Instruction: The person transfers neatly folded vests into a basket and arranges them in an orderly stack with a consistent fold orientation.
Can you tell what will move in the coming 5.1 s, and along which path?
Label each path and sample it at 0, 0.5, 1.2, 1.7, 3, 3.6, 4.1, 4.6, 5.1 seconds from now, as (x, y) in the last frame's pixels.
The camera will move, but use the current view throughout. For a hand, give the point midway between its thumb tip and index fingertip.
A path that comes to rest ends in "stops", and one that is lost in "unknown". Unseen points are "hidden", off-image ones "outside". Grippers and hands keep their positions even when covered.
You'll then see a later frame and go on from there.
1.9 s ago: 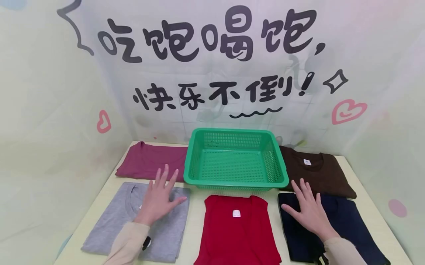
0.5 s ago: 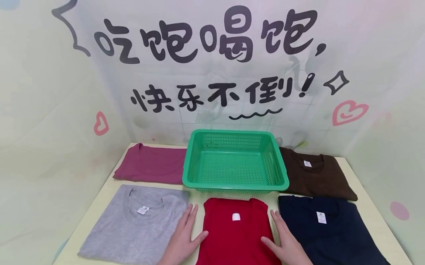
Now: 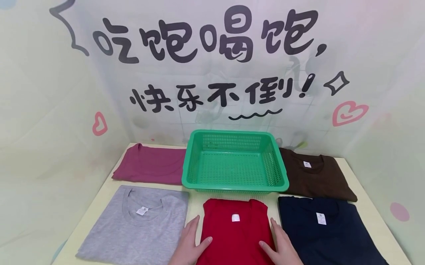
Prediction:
left hand: (199, 225) (204, 232) (205, 231) (206, 229) (207, 230) (207, 227) (207, 228) stops

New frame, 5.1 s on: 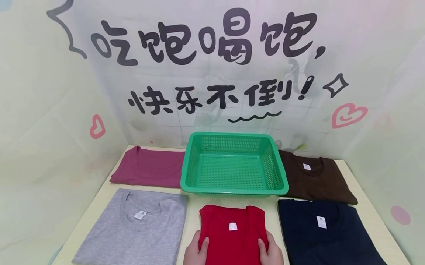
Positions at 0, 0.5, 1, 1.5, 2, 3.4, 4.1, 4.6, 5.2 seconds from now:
folded red vest: (232, 240) (232, 239) (232, 238) (233, 237) (234, 236) (235, 232) (235, 225) (235, 222) (236, 215)
left hand: (203, 233) (202, 233) (201, 233) (201, 231) (200, 229) (199, 222) (201, 212) (201, 207) (201, 199)
right hand: (256, 235) (257, 233) (258, 232) (259, 231) (259, 230) (262, 225) (261, 215) (260, 209) (261, 200)

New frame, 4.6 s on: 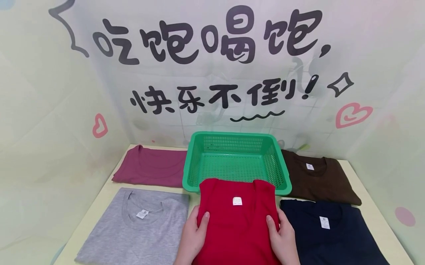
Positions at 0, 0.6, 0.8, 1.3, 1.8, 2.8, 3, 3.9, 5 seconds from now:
folded red vest: (237, 222) (238, 215) (238, 212) (236, 202) (236, 195) (235, 182) (235, 179) (237, 168) (236, 160)
left hand: (203, 207) (204, 199) (203, 196) (202, 188) (203, 183) (202, 169) (203, 166) (205, 156) (207, 148)
right hand: (263, 210) (263, 201) (263, 198) (260, 190) (260, 184) (258, 170) (258, 168) (258, 157) (256, 148)

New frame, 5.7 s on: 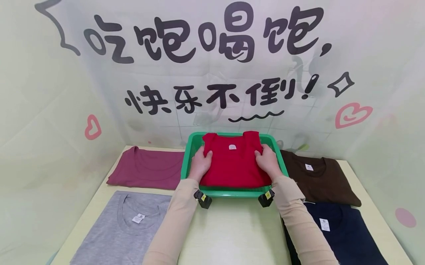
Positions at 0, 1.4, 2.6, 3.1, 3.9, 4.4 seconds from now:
folded red vest: (233, 160) (232, 164) (232, 169) (232, 171) stops
left hand: (204, 149) (207, 152) (210, 156) (211, 157) (213, 161) (214, 163)
right hand: (252, 148) (246, 153) (246, 157) (245, 159) stops

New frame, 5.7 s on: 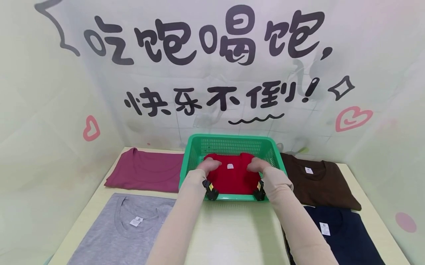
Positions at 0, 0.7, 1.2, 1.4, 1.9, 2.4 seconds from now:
left hand: (211, 160) (221, 162) (232, 175) (241, 185) (261, 205) (275, 218)
right hand: (244, 163) (246, 167) (256, 180) (266, 189) (293, 209) (325, 219)

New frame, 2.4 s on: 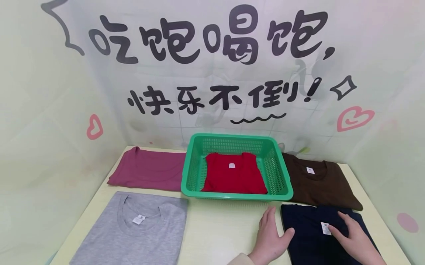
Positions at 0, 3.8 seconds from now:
left hand: (277, 216) (290, 240)

